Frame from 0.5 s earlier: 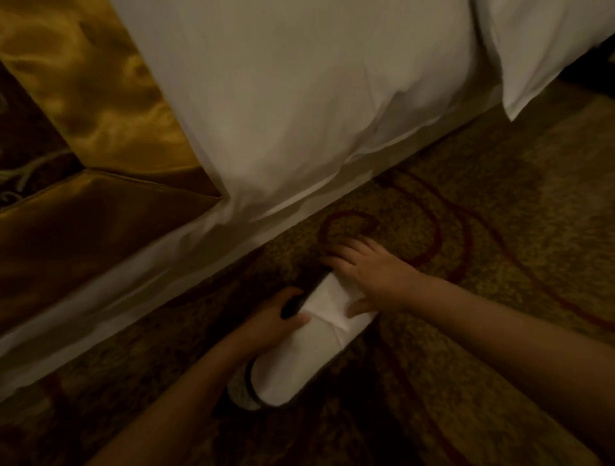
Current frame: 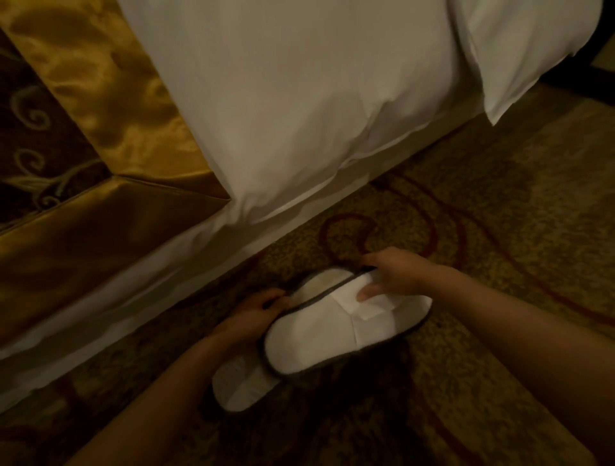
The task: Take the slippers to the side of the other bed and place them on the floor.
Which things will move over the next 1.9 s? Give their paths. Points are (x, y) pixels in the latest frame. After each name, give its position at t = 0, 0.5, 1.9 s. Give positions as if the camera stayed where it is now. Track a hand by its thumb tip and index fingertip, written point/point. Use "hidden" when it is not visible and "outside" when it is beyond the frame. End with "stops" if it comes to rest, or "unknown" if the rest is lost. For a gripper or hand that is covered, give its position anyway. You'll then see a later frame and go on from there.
white slipper with dark trim: (346, 324) (393, 272) (342, 277)
white slipper with dark trim: (274, 341) (276, 286) (280, 337)
left hand: (289, 295)/(293, 292) (247, 309)/(253, 292) (315, 335)/(258, 313)
right hand: (354, 293)/(356, 266) (401, 257)/(411, 257) (339, 310)/(355, 265)

